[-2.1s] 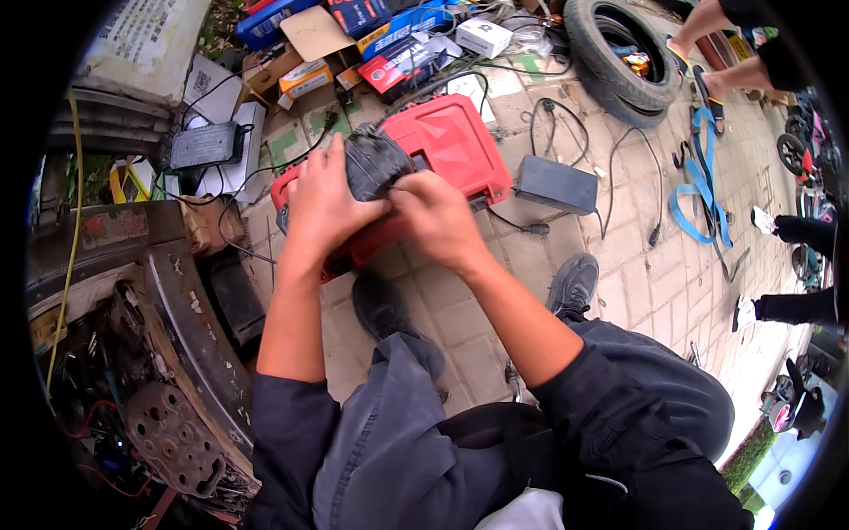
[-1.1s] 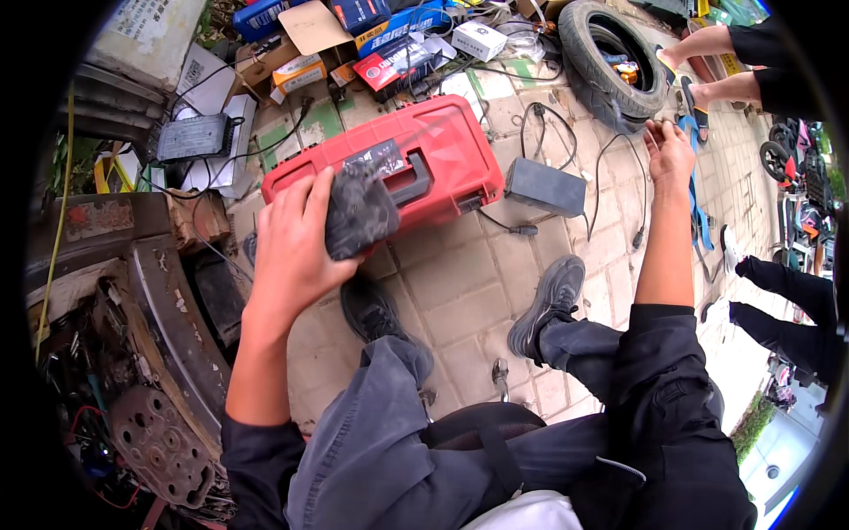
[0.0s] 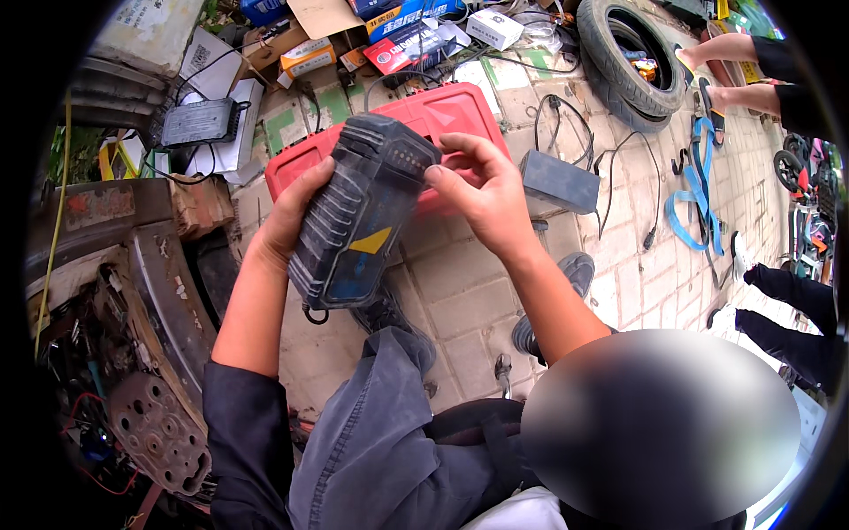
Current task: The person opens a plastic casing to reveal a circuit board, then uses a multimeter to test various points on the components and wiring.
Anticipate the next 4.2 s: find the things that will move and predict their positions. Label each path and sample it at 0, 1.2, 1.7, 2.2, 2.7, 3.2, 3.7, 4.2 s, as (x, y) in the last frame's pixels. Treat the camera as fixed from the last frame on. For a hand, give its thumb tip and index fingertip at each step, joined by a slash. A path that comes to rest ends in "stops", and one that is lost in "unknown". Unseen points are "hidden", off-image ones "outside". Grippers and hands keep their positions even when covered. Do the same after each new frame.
black battery charger with circuit board: (352, 212) (342, 217) (351, 219) (373, 213) (393, 162) (378, 165) (364, 168) (369, 155)
black ribbed charger cover with blue and yellow label: (371, 228) (367, 233) (374, 237) (388, 219) (410, 155) hidden hidden hidden
left hand: (325, 158)/(363, 170) (322, 173)/(349, 179) (327, 174)/(352, 184) (366, 162)/(389, 179) (406, 194)/(373, 146) (393, 193)/(367, 164) (369, 199)/(349, 139) (355, 184)/(332, 130)
right hand: (429, 179)/(436, 146) (392, 195)/(401, 174) (394, 194)/(407, 186) (428, 184)/(429, 174) (429, 164)/(432, 164) (427, 165)/(428, 158) (374, 199)/(381, 188) (367, 186)/(372, 178)

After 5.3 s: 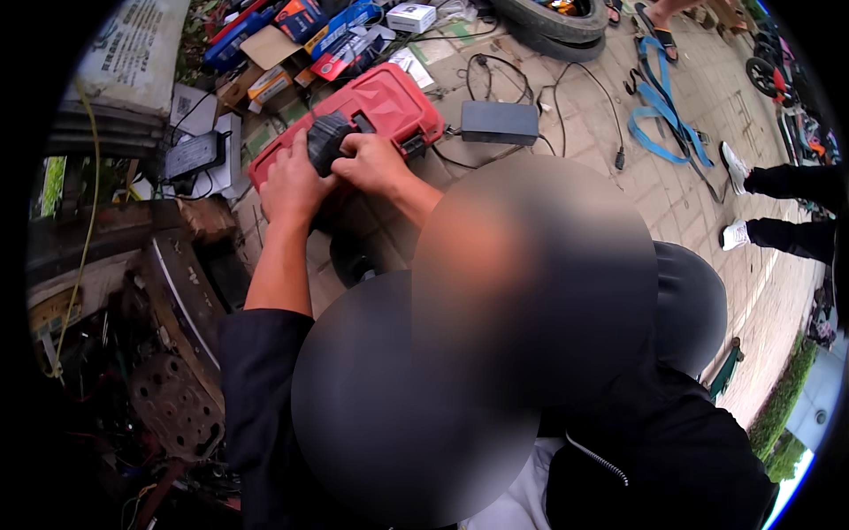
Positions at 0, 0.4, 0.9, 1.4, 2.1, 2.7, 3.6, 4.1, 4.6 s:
black battery charger with circuit board: (325, 143) (336, 148) (332, 146) (337, 141) (336, 147) (344, 127) (349, 149) (335, 150) (336, 131)
black ribbed charger cover with blue and yellow label: (333, 146) (345, 149) (341, 148) (346, 144) hidden hidden hidden hidden (347, 132)
left hand: (334, 175)/(302, 133) (339, 179)/(308, 133) (339, 179)/(308, 136) (338, 176)/(311, 135) (330, 174)/(326, 132) (332, 162)/(315, 125) (373, 169)/(340, 121) (363, 167)/(341, 125) (350, 156)/(313, 123)
right hand: (338, 167)/(347, 159) (348, 171)/(356, 165) (333, 175)/(351, 165) (326, 169)/(346, 166) (333, 160)/(338, 164) (327, 124)/(336, 138) (349, 137)/(350, 151) (346, 147)/(360, 153) (344, 168)/(357, 178)

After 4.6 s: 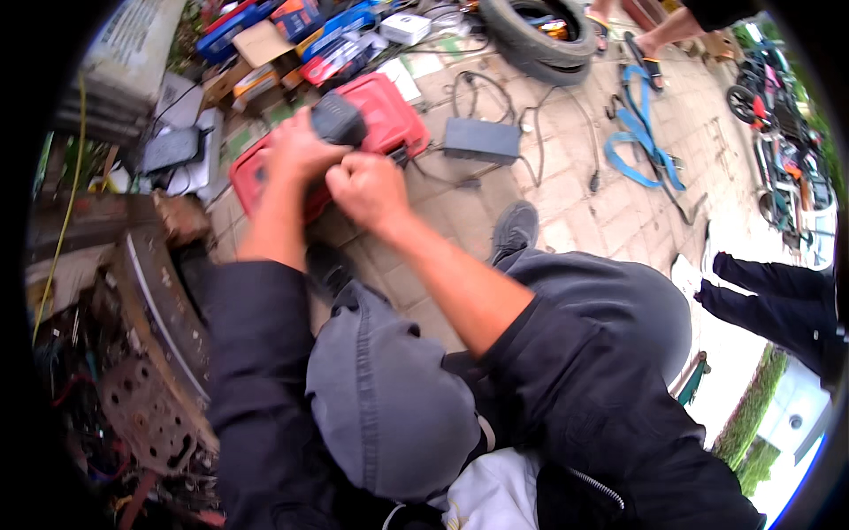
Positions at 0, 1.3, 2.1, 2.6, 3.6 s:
black battery charger with circuit board: (334, 123) (308, 149) (357, 149) (353, 172) (338, 158)
black ribbed charger cover with blue and yellow label: (345, 126) (321, 142) (362, 117) (339, 147) (262, 134)
left hand: (345, 152)/(311, 112) (303, 191)/(278, 109) (377, 145)/(363, 100) (365, 174)/(351, 120) (268, 111)/(275, 121)
right hand: (341, 164)/(352, 176) outside (397, 130)/(380, 98) (374, 155)/(369, 110) (380, 126)/(382, 102)

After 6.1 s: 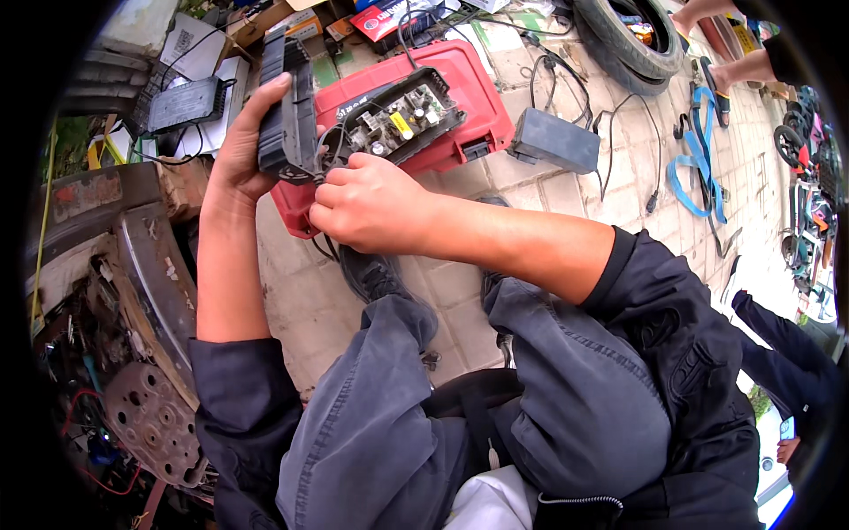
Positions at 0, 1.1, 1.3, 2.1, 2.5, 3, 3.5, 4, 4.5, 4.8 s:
black battery charger with circuit board: (391, 125) (394, 135) (376, 150) stops
black ribbed charger cover with blue and yellow label: (287, 113) (257, 250) (249, 234) stops
black power cord with plug: (325, 249) (325, 249) (325, 249) (260, 172) (262, 155) (314, 227) stops
left hand: (297, 76)/(310, 95) (261, 229)/(225, 237) (322, 209)/(275, 181) (269, 191)/(269, 179) (273, 160)/(267, 156) (336, 221)/(321, 195) (331, 213)/(297, 162) (315, 207)/(294, 165) (316, 207)/(302, 165) (324, 200)/(311, 156)
right hand: (340, 221)/(345, 219) (436, 152)/(434, 131) (495, 103)/(496, 83) (473, 129)/(457, 103) (464, 95)/(454, 86) (497, 123)/(497, 107) (455, 159)/(424, 97) (452, 158)/(416, 97) stops

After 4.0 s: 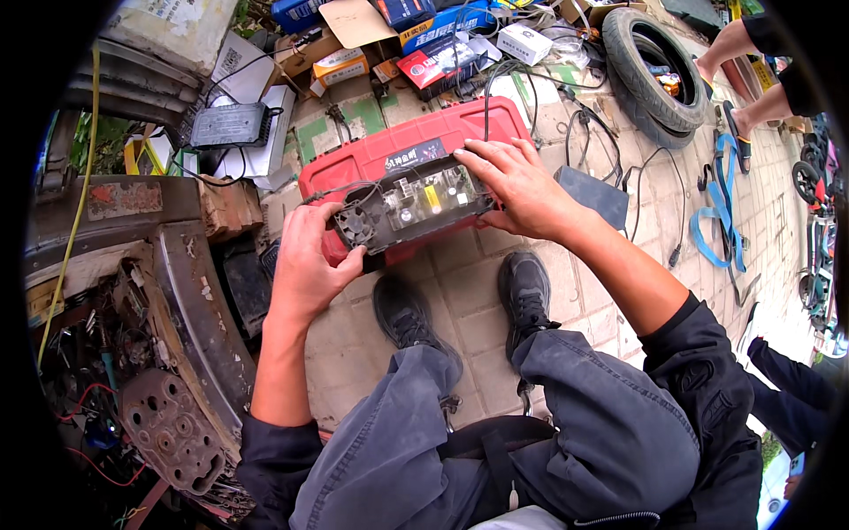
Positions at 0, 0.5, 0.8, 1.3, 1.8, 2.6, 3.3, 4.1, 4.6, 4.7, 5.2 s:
black power cord with plug: (359, 276) (359, 276) (359, 276) (359, 276) (359, 276) (359, 276) (359, 276) (336, 273) (336, 277) (344, 279) (224, 381)
left hand: (357, 253)/(340, 211) (358, 253)/(348, 212) (366, 247)/(356, 203) (354, 258)/(342, 213) (352, 260)/(340, 215) (352, 255)/(343, 203) (347, 276)/(318, 266) (335, 216)/(322, 209) (335, 215)/(329, 217) (331, 215)/(326, 216) (271, 277)/(266, 283)
right hand: (490, 216)/(460, 155) (486, 215)/(459, 155) (484, 216)/(458, 156) (484, 214)/(459, 154) (482, 219)/(459, 153) (479, 214)/(459, 154) (490, 220)/(471, 155) (499, 246)/(494, 172) (461, 250)/(450, 177) (454, 256)/(440, 187) (382, 303)/(362, 272)

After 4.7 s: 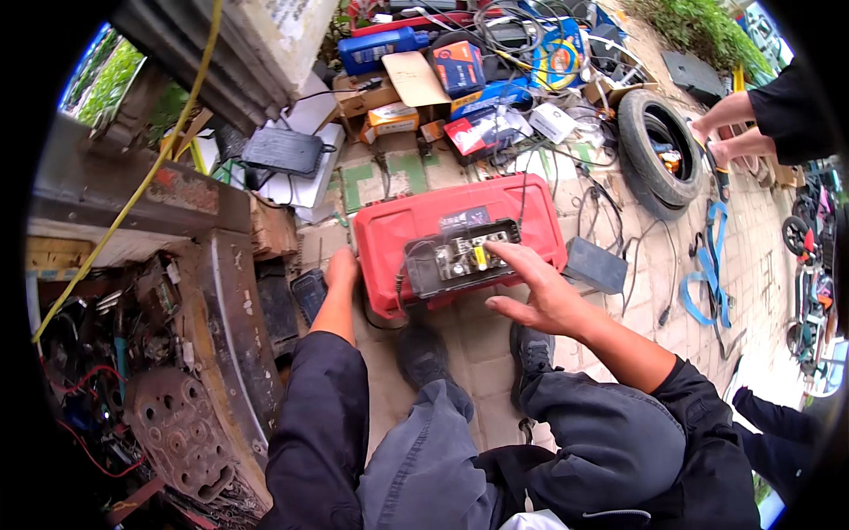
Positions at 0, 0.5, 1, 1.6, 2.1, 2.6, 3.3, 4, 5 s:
black battery charger with circuit board: (463, 258) (463, 258) (463, 258) (438, 262) (430, 262) (454, 244) (466, 266) (511, 309) (511, 309)
black power cord with plug: (371, 318) (326, 387) (427, 295) (224, 484) (194, 396) (209, 403) (203, 372) (225, 348) (214, 334)
left hand: (358, 257)/(352, 257) (328, 304)/(321, 309) (390, 331)/(378, 281) (93, 377)/(98, 351) (46, 308)/(51, 292) (95, 293)/(87, 277) (92, 254)/(109, 270) (94, 256)/(94, 254) (88, 233)/(92, 240)
right hand: (494, 305)/(490, 249) (440, 337)/(418, 311) (413, 337)/(401, 340) (462, 287)/(440, 260) (435, 284)/(406, 247) (423, 266)/(414, 237) (434, 287)/(393, 233) (581, 489)/(569, 466) (562, 514)/(553, 491)

